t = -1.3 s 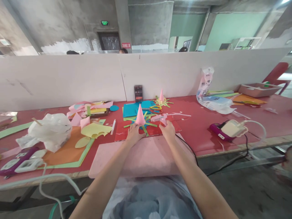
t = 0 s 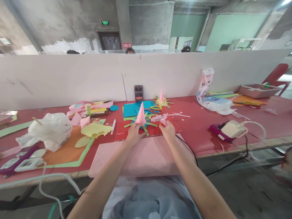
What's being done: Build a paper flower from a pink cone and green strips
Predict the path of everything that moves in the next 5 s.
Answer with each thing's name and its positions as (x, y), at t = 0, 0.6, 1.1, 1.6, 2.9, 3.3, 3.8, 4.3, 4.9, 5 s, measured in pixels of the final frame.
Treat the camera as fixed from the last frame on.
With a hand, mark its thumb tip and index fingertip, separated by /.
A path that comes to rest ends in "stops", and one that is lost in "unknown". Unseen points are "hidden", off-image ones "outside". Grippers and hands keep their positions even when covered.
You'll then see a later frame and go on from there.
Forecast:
left hand: (144, 132)/(143, 126) (135, 129)/(137, 125) (133, 126)/(132, 122) (138, 130)/(134, 122) (139, 130)/(138, 124) (136, 132)/(140, 124) (136, 129)/(139, 124) (139, 131)/(142, 128) stops

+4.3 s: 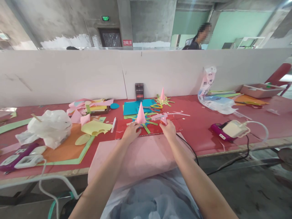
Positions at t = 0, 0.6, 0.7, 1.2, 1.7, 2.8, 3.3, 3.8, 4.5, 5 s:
left hand: (140, 129)/(143, 127) (140, 129)/(143, 127) (140, 129)/(143, 127) (140, 130)/(143, 126) (143, 129)/(144, 125) (146, 133)/(148, 134) (130, 120)/(132, 119) (135, 125)/(138, 123) (138, 126)/(138, 127) (140, 125)/(139, 124)

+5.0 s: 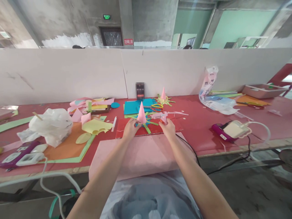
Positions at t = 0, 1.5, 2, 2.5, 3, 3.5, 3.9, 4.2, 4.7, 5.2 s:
pink paper cone flower with green strips: (141, 117) (141, 116) (136, 117) (136, 118) (137, 118) (140, 117) (141, 118) (138, 120) (135, 121) (139, 117)
left hand: (141, 125)/(140, 123) (132, 118)/(131, 120) (128, 122)/(130, 123) (126, 122)/(126, 123) (128, 121)/(129, 121) (132, 119)/(132, 117) (130, 118)/(126, 111) (129, 121)/(130, 118) (125, 127)/(129, 124) (130, 128)/(136, 124)

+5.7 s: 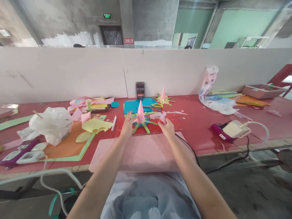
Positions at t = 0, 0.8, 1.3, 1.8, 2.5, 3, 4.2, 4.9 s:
left hand: (131, 126)/(138, 118) (127, 121)/(129, 119) (127, 117)/(128, 123) unknown

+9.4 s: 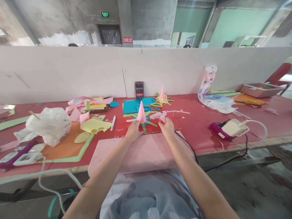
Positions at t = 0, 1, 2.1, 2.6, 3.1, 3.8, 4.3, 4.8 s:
left hand: (144, 131)/(143, 126) (145, 131)/(143, 125) (145, 131)/(142, 124) (145, 131)/(143, 125) (143, 127)/(141, 122) (144, 109)/(140, 109) (136, 117)/(132, 110) (137, 125)/(136, 118)

